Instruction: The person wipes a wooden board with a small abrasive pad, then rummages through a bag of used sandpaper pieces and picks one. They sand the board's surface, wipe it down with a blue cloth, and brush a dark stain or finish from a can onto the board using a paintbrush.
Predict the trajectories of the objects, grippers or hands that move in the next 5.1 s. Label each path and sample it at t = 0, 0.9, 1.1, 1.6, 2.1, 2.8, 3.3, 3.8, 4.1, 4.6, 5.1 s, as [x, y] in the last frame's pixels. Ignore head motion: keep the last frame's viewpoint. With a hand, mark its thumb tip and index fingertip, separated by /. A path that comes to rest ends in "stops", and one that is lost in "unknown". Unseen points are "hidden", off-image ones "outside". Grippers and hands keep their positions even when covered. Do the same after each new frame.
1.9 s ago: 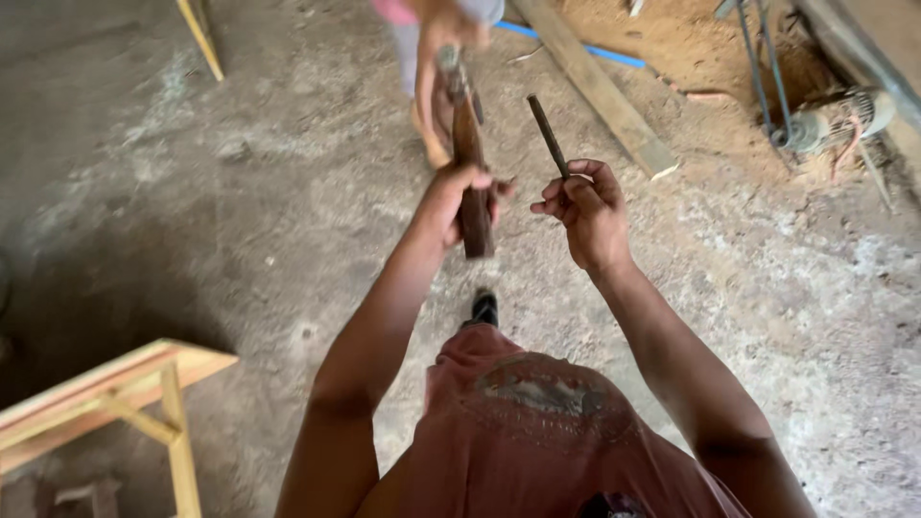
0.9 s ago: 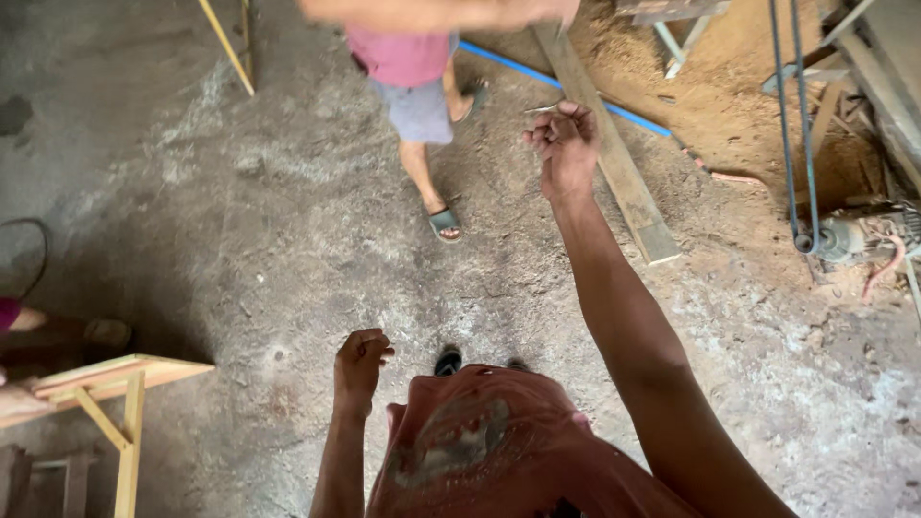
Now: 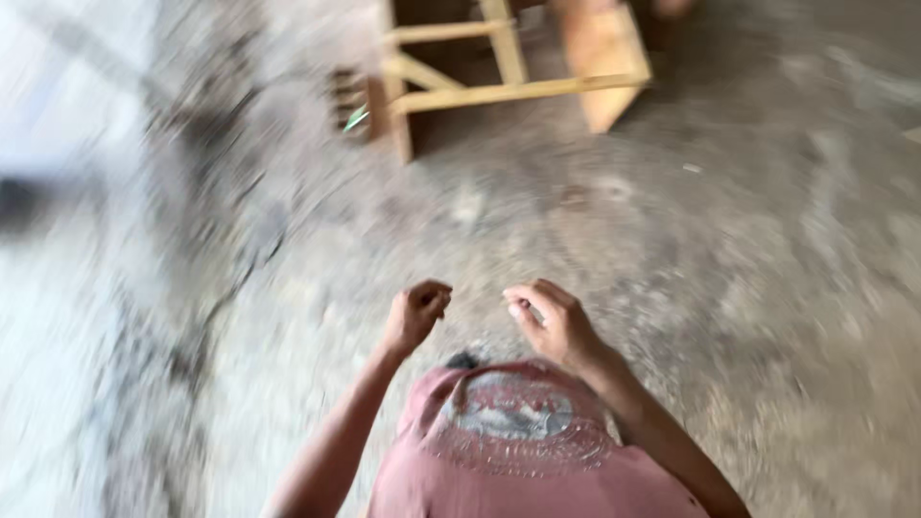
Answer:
left hand: [446, 295]/[449, 291] [119, 206]/[118, 212] [60, 225]/[62, 233] outside outside outside outside outside outside outside outside
right hand: [515, 308]/[511, 296] [175, 93]/[174, 92] [58, 81]/[53, 80] outside outside outside outside outside outside outside outside

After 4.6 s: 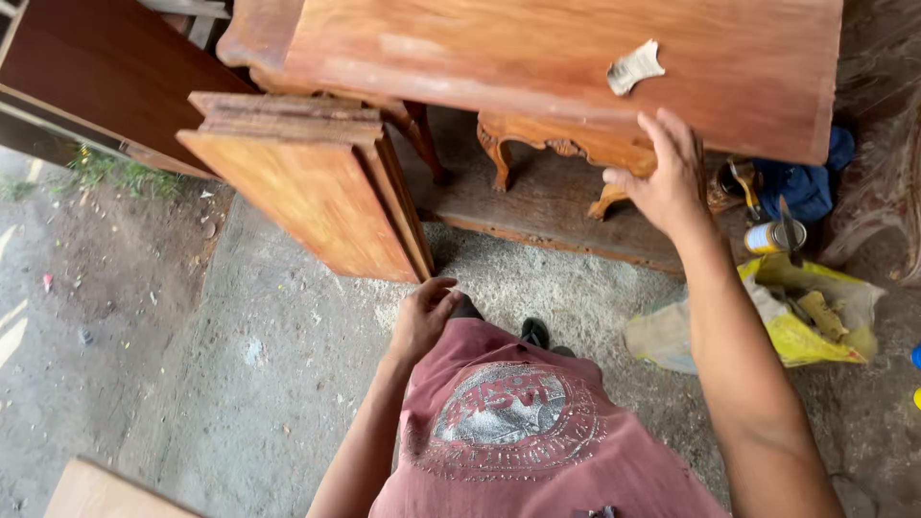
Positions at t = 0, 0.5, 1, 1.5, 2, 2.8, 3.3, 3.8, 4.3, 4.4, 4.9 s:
small whitish worn abrasive pad: [635, 68] [645, 92] hidden hidden hidden [668, 214] stops
yellow sack of used sandpaper: [763, 317] [763, 317] [763, 317] [763, 317] [763, 317] [763, 317] [763, 317] [734, 356] [733, 355] [738, 358] [737, 349]
dark folded sandpaper pieces: hidden hidden hidden hidden hidden [687, 237] [709, 291] hidden hidden hidden hidden
pale rectangular sandpaper piece: hidden hidden hidden hidden hidden hidden hidden [746, 327] [756, 335] [759, 337] [770, 346]
left hand: [458, 294]/[455, 283] [450, 67]/[450, 51] [423, 16]/[416, 4] [413, 21]/[401, 13] [627, 118]/[629, 87] [707, 110]/[682, 75] [703, 295]/[732, 282] [661, 317]/[661, 320] [670, 322]/[663, 325] [690, 327]/[688, 327] [677, 326]/[679, 328]
right hand: [608, 178]/[645, 121] [638, 108]/[661, 78] outside [711, 45]/[731, 14] [675, 273]/[679, 263] [680, 244]/[683, 244] [760, 300]/[751, 296] [739, 356]/[739, 367] [717, 329]/[700, 313] [734, 356]/[720, 344] [782, 342]/[779, 341]

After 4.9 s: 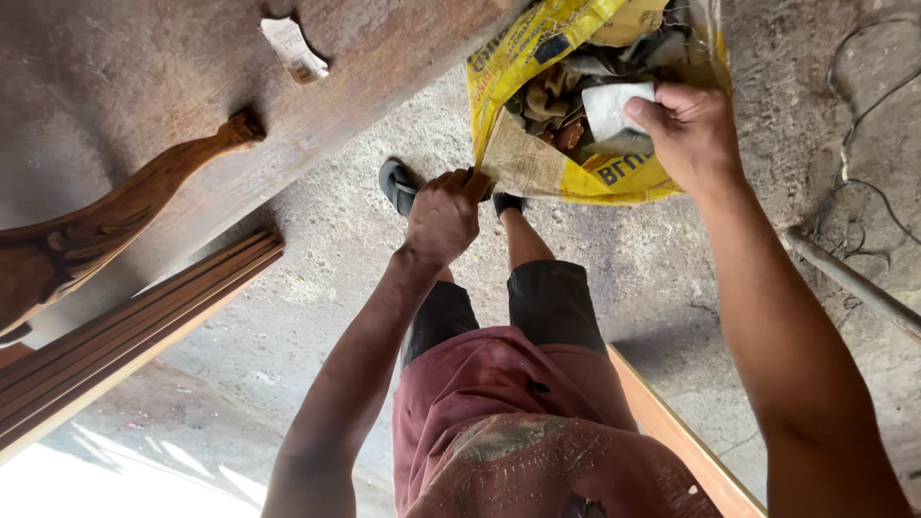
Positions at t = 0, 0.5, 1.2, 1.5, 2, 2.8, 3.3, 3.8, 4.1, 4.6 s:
yellow sack of used sandpaper: [597, 98] [591, 94] [570, 78] [584, 86] [588, 84] [577, 84] [582, 83] [576, 70] [578, 66] [575, 89]
dark folded sandpaper pieces: hidden hidden hidden hidden [475, 125] [492, 120] [462, 117] [469, 124] [519, 173] [447, 142]
crumpled beige rag: hidden hidden [616, 106] [625, 98] [645, 81] [636, 90] [630, 97] stops
left hand: [474, 190]/[482, 182] [478, 175]/[484, 172] [488, 171]/[491, 159] [484, 180]/[483, 175] [466, 153]/[485, 99] [488, 142]/[512, 117] [465, 136]/[477, 105] [479, 151]/[486, 116] [524, 199]/[517, 145] [456, 155]/[444, 152]
right hand: [626, 100]/[622, 99] [597, 96]/[602, 52] [515, 171]/[509, 145] [567, 86]/[622, 37] [552, 108]/[564, 84] [547, 25]/[542, 10] [522, 1]/outside [508, 134]/[508, 131] [536, 141]/[534, 160] [544, 34]/outside

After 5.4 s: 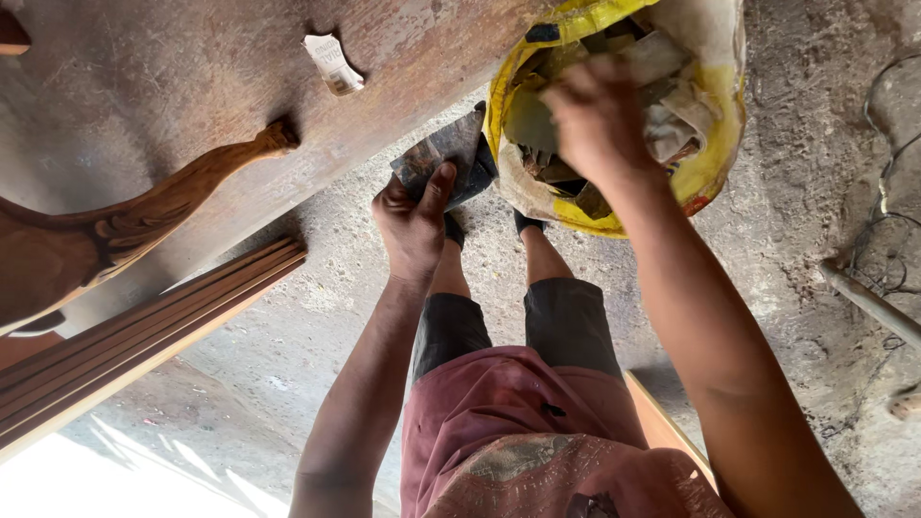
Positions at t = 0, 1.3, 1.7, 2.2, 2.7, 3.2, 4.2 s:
dark folded sandpaper pieces: [446, 158] [488, 165] [501, 152] [516, 125] hidden hidden [444, 241]
pale grey-green sandpaper piece: hidden hidden hidden [585, 76] [583, 96] [594, 108] [457, 240]
left hand: [447, 172]/[448, 185] [488, 177]/[488, 168] [499, 165]/[499, 158] [516, 131]/[493, 93] [589, 114]/[583, 132] [587, 131]/[574, 117] [435, 227]/[442, 214]
right hand: [564, 84]/[545, 67] [573, 49]/outside [623, 84]/[634, 37] [622, 77]/[622, 61] [656, 95]/[664, 47] [619, 113]/[641, 97] [498, 190]/[493, 157]

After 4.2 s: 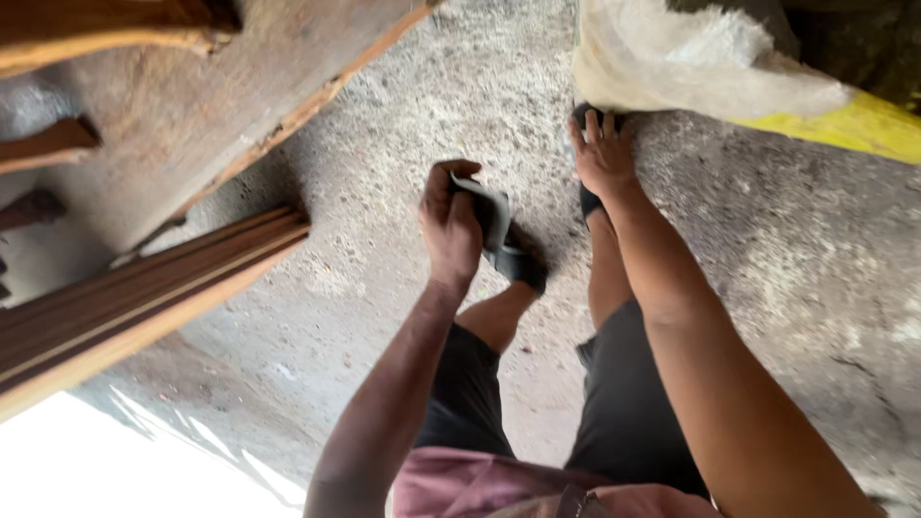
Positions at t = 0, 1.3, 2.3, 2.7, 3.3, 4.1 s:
yellow sack of used sandpaper: [748, 72] outside outside outside outside hidden
dark grey square sandpaper piece: hidden hidden outside outside [740, 2] outside
left hand: [462, 187]/[474, 167] [759, 16]/outside outside/[725, 18] outside outside outside
right hand: [558, 139]/[555, 84] outside outside outside [768, 9]/outside unknown

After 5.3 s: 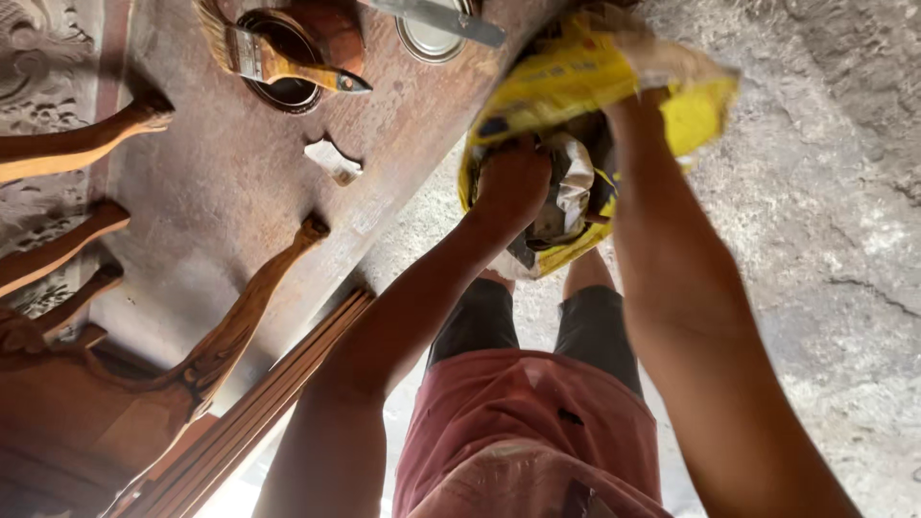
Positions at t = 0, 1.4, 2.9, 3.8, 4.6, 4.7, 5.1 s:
yellow sack of used sandpaper: [583, 137] [560, 138] [547, 141] [556, 137] [548, 144] [545, 144] [548, 136]
tan sandpaper piece: hidden hidden hidden hidden [603, 139] [603, 139] [551, 141]
left hand: [537, 174]/[533, 170] [534, 213]/[541, 109] [473, 155]/[485, 127] [538, 247]/[531, 179] [555, 213]/[554, 176] [563, 204]/[566, 183] [497, 177]/[499, 153]
right hand: [575, 5]/outside [548, 149]/[542, 120] [594, 143]/[589, 100] [634, 176]/[638, 142] [644, 177]/[635, 169] [637, 174]/[631, 167] [631, 153]/[619, 138]

